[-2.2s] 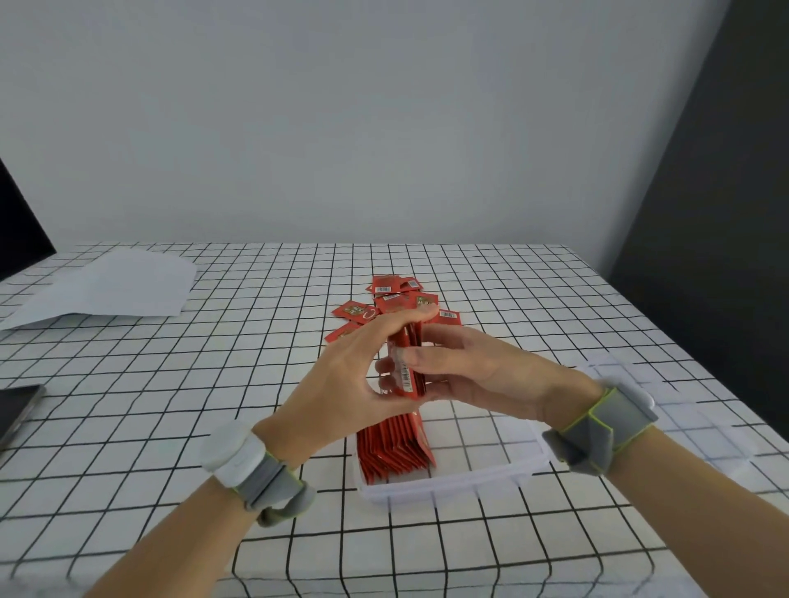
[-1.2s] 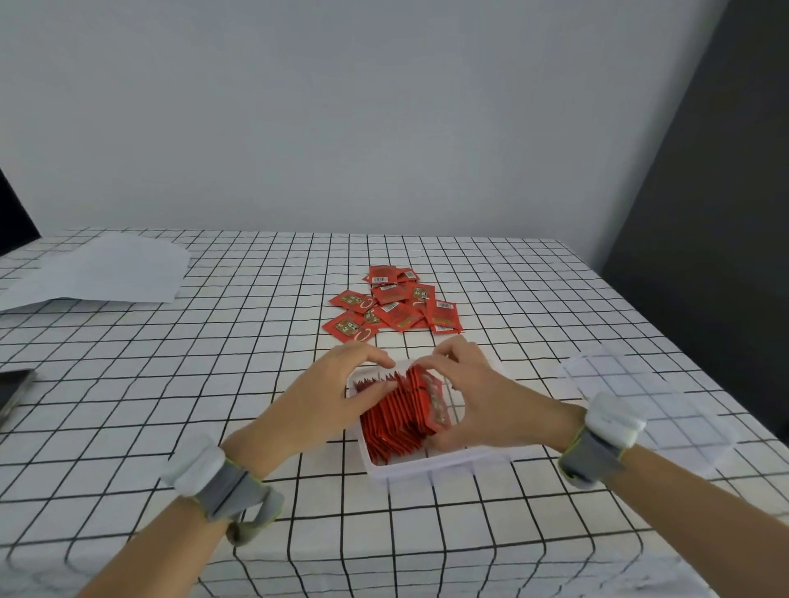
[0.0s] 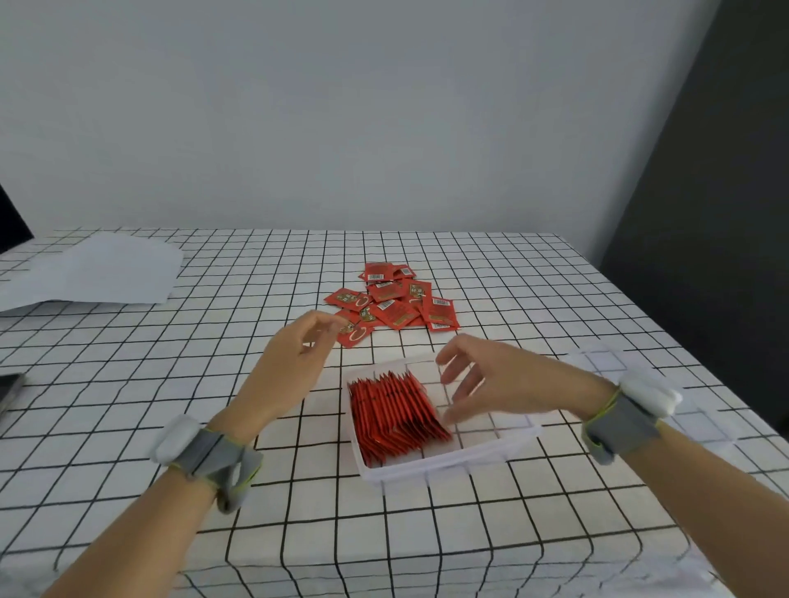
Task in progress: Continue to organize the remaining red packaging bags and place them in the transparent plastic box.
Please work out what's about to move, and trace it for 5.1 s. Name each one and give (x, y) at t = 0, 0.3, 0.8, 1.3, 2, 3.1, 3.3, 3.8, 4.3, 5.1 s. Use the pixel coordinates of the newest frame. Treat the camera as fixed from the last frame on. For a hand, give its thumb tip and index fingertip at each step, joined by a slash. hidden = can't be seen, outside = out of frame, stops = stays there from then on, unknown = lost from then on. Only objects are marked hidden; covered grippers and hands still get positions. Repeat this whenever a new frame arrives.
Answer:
bunch of red packets: (398, 317) (398, 317) (391, 316) (380, 317) (398, 324) (379, 326) (383, 334) (388, 331) (399, 331) (402, 282)
left hand: (338, 323)/(350, 323) (356, 327)/(330, 312) (385, 337)/(372, 313) (383, 344)/(357, 312) (370, 345)/(367, 327) (393, 346)/(371, 314) (388, 343)/(378, 322) (388, 337)/(385, 324) (400, 337)/(394, 307) (428, 291)/(431, 255)
right hand: (441, 420)/(436, 367) (436, 322)/(448, 306) (391, 324)/(408, 307) (374, 315)/(368, 294) (424, 339)/(407, 300) (389, 348)/(394, 328) (394, 356)/(393, 321) (407, 308)/(407, 318) (438, 344)/(415, 322) (414, 305)/(407, 310)

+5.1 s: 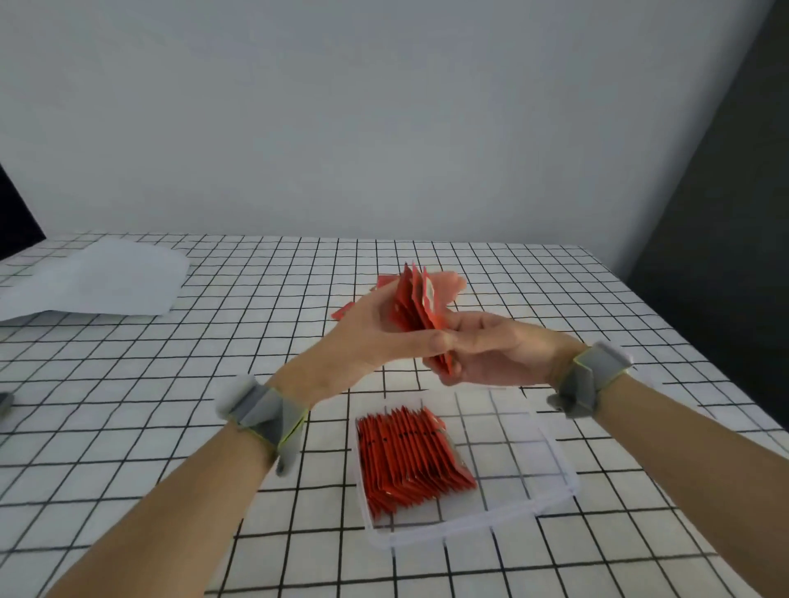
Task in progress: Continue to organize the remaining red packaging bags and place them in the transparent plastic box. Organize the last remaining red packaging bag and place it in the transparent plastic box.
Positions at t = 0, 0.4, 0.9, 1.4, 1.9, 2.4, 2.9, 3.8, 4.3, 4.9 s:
bunch of red packets: (423, 316) (433, 322) (449, 346) (470, 372) (491, 385) (462, 438) (448, 436) (451, 442) stops
bunch of red packets: hidden hidden hidden hidden (412, 334) (412, 334) (412, 334) (412, 334) (398, 311) (392, 333)
left hand: (453, 327)/(454, 278) (464, 364)/(458, 286) (477, 388)/(478, 297) (492, 408)/(497, 316) (438, 395)/(426, 289) (428, 396)/(417, 381) (442, 419)/(424, 396) (406, 339)/(396, 352) (414, 338)/(393, 309) (410, 382)/(392, 321)
right hand: (435, 338)/(426, 343) (462, 303)/(396, 331) (423, 342)/(402, 352) (447, 379)/(436, 364) (478, 412)/(458, 352) (453, 489)/(422, 403) (449, 492)/(443, 380) (480, 459)/(463, 397) (403, 293)/(445, 289) (383, 345)/(399, 334)

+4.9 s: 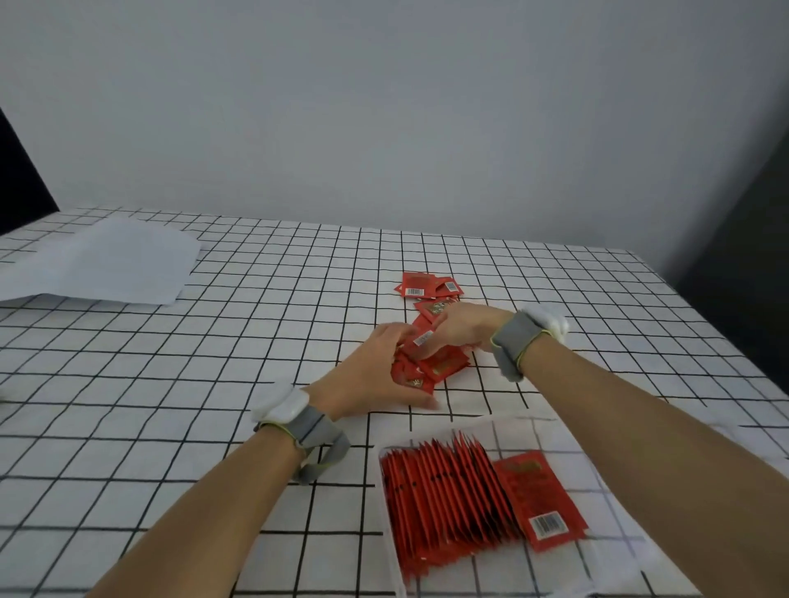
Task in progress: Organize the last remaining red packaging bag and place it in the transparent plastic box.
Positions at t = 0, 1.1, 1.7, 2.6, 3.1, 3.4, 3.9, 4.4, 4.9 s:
bunch of red packets: (428, 355) (406, 379) (412, 366) (446, 353) (572, 394) (482, 387) (536, 464) (559, 472) (597, 491)
single red packet: (539, 499) (539, 499) (539, 499) (539, 499) (539, 499) (539, 499) (542, 507) (523, 491) (577, 433)
left hand: (440, 406)/(420, 330) (421, 404)/(396, 332) (415, 373)/(414, 318) (429, 361)/(426, 316) (527, 325)/(519, 289) (475, 309)/(477, 312) (504, 370)/(491, 355) (518, 369)/(516, 351) (540, 383)/(526, 373)
right hand: (409, 357)/(425, 344) (387, 372)/(395, 345) (427, 352)/(422, 323) (450, 350)/(454, 351) (495, 372)/(473, 396) (523, 424)/(524, 430) (548, 541)/(547, 484) (536, 519)/(549, 490) (599, 436)/(592, 444)

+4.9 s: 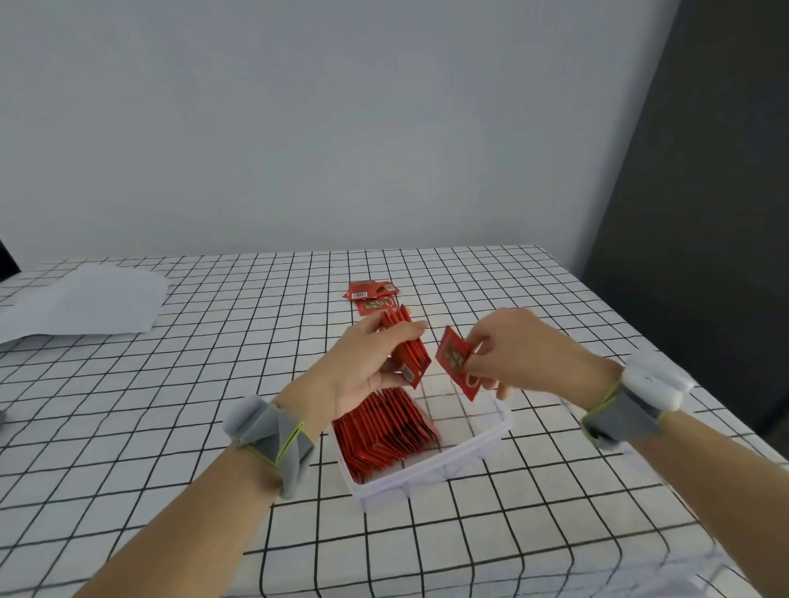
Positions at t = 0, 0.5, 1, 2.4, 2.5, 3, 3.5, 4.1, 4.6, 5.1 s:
bunch of red packets: (407, 346) (424, 349) (432, 348) (426, 406) (427, 407) (431, 408) stops
single red packet: (459, 363) (435, 349) hidden hidden hidden hidden hidden hidden hidden hidden
left hand: (424, 329)/(419, 327) (447, 329)/(452, 335) (453, 339)/(468, 351) (420, 369)/(394, 369) (424, 371)/(400, 374) (433, 388)/(406, 389) (419, 397)/(391, 381) (348, 421)/(358, 384) (413, 368)/(401, 360) (417, 354)/(394, 378)
right hand: (471, 361)/(469, 368) (443, 385)/(433, 328) (423, 401)/(399, 306) (427, 451)/(420, 377) (428, 450)/(424, 380) (437, 449)/(433, 393) (442, 450)/(438, 387) (438, 450)/(432, 387) (445, 445)/(439, 381) (451, 442)/(439, 384)

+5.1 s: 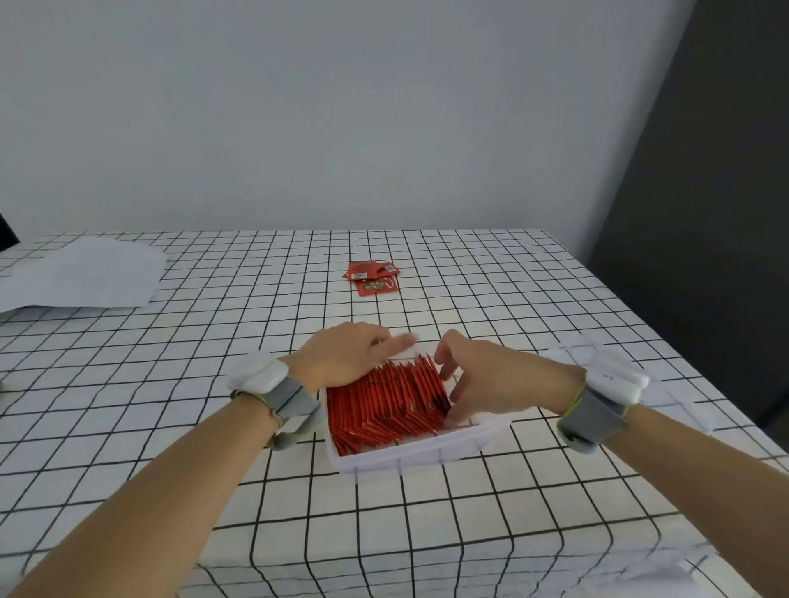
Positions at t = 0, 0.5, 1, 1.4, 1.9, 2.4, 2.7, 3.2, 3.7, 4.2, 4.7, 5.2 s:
bunch of red packets: (433, 390) (451, 398) stops
small bunch of red packets: (372, 276) (372, 276) (371, 281) (363, 302) (363, 313) (355, 319) (357, 307) (375, 313) (376, 313) (382, 251) (409, 295) (426, 309)
left hand: (416, 335)/(393, 358) (353, 293)/(350, 294) (350, 299)/(343, 288) (367, 317)/(347, 288) (350, 334)/(345, 296) (358, 329)/(352, 313) (367, 325)/(354, 294) (372, 320)/(369, 299) (376, 324)/(363, 283) (400, 242)/(410, 231) (432, 273)/(438, 301) (449, 299)/(457, 313)
right hand: (447, 423)/(437, 366) (398, 311)/(390, 271) (352, 272)/(372, 267) (354, 302)/(372, 277) (365, 335)/(366, 311) (370, 326)/(369, 299) (362, 305)/(369, 300) (397, 297)/(400, 313) (379, 320)/(391, 315) (386, 266)/(378, 286) (405, 359)/(392, 233) (417, 355)/(406, 241)

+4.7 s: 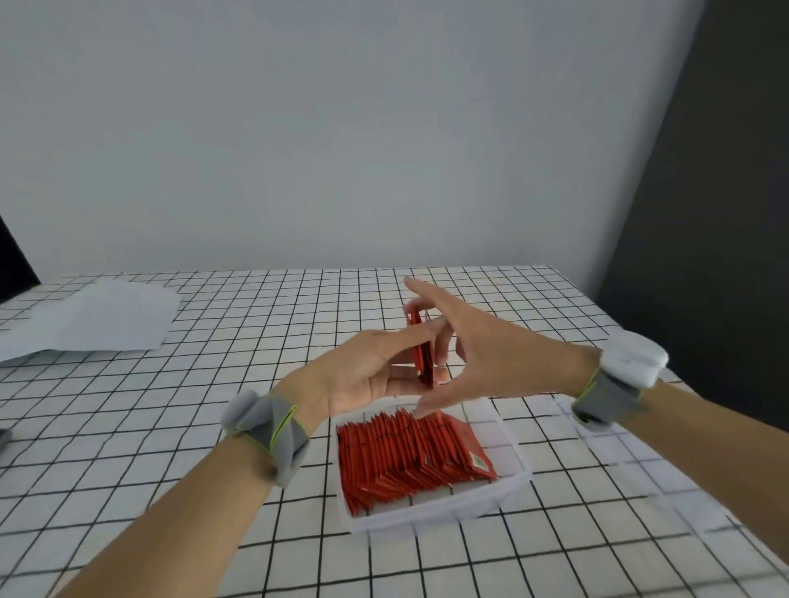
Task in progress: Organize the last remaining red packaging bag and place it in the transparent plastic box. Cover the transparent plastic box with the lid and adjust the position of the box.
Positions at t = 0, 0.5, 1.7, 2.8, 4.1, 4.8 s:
clear plastic box: (429, 465) (429, 465) (429, 465) (429, 458) (430, 454) (440, 432)
small bunch of red packets: (422, 346) (450, 367) (463, 438) (460, 436) (514, 466) (514, 466)
left hand: (445, 324)/(450, 350) (463, 350)/(471, 363) (438, 407)/(427, 367) (462, 477)/(441, 362) (372, 441)/(376, 427) (371, 401)/(370, 386)
right hand: (419, 413)/(404, 283) (431, 409)/(418, 292) (474, 472)/(436, 391) (463, 465)/(459, 407) (408, 421)/(447, 351) (466, 345)/(504, 335)

